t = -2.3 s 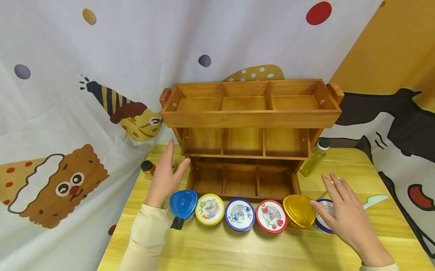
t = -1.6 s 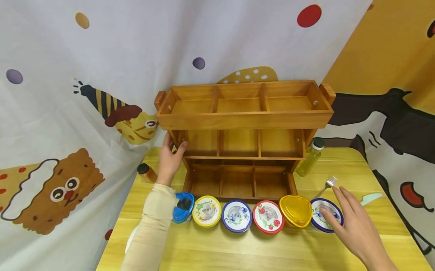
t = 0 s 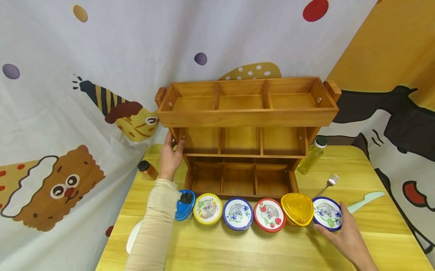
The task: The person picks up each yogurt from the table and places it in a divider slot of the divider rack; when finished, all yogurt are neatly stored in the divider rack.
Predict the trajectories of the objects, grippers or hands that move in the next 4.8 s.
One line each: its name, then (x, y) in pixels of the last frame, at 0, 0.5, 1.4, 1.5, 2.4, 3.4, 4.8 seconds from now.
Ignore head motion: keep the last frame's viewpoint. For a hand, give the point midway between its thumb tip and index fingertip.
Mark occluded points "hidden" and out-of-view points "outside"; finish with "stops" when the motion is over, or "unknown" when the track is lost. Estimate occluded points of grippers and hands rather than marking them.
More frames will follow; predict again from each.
blueberry yogurt cup with blue-rimmed lid: (326, 214) (327, 213) (342, 208) (345, 205) (321, 176) (290, 173) (276, 177)
right hand: (333, 214) (330, 215) (350, 208) (352, 205) (328, 176) (294, 173) (280, 177)

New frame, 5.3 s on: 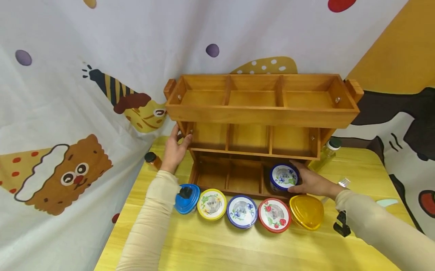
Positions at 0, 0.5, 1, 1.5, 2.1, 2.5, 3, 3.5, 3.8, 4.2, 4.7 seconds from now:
yogurt cup with triangular yellow lid: (307, 212) (307, 212) (307, 212) (307, 212) (307, 212) (307, 212) (306, 211) (306, 210) (311, 209) (318, 198) (286, 182)
right hand: (290, 175) (309, 179) (329, 195) (326, 206) (313, 208) (310, 208) (309, 209) (308, 210) (314, 208) (322, 196) (291, 180)

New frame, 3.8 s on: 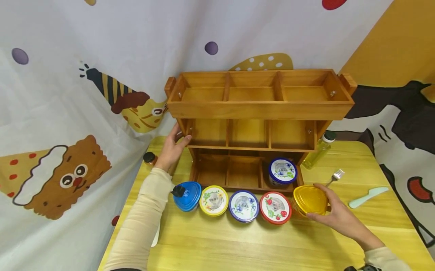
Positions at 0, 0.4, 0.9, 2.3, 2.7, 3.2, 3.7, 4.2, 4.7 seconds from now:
yogurt cup with triangular yellow lid: (310, 200) (317, 188) (286, 174) (243, 166) stops
right hand: (313, 199) (320, 187) (291, 172) (249, 166) (246, 165) (254, 162) (271, 176) (291, 188) (295, 203)

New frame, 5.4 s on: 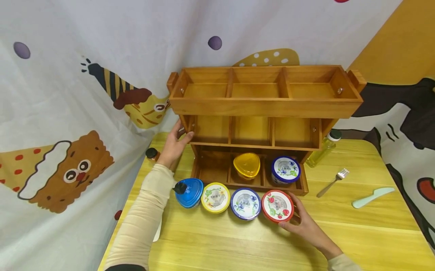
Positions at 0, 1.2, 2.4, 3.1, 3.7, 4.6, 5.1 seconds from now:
strawberry yogurt cup with red-rimmed lid: (277, 206) (281, 207) (247, 182) (226, 169) (213, 162) (207, 164) (209, 166)
right hand: (286, 208) (285, 208) (252, 183) (229, 169) (216, 162) (210, 163) (211, 163)

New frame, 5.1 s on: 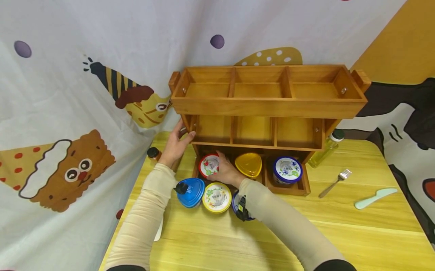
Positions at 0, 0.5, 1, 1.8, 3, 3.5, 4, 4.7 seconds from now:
blueberry yogurt cup with blue-rimmed lid: (241, 205) (241, 205) (241, 205) (241, 205) (248, 205) (249, 205) (263, 206) (301, 176)
right hand: (213, 163) (210, 161) (214, 169) (257, 181) (251, 205) (252, 206) (266, 206) (305, 179)

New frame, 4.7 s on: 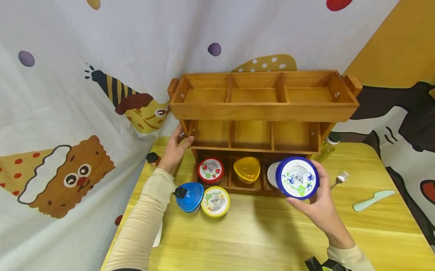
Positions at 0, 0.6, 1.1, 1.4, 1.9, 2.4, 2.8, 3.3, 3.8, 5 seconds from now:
blueberry yogurt cup with blue-rimmed lid: (297, 178) (316, 148) (304, 140) (296, 138) stops
right hand: (302, 181) (319, 151) (308, 141) (308, 138) (311, 141) (311, 153) (274, 171) (236, 191) (225, 201) (217, 202)

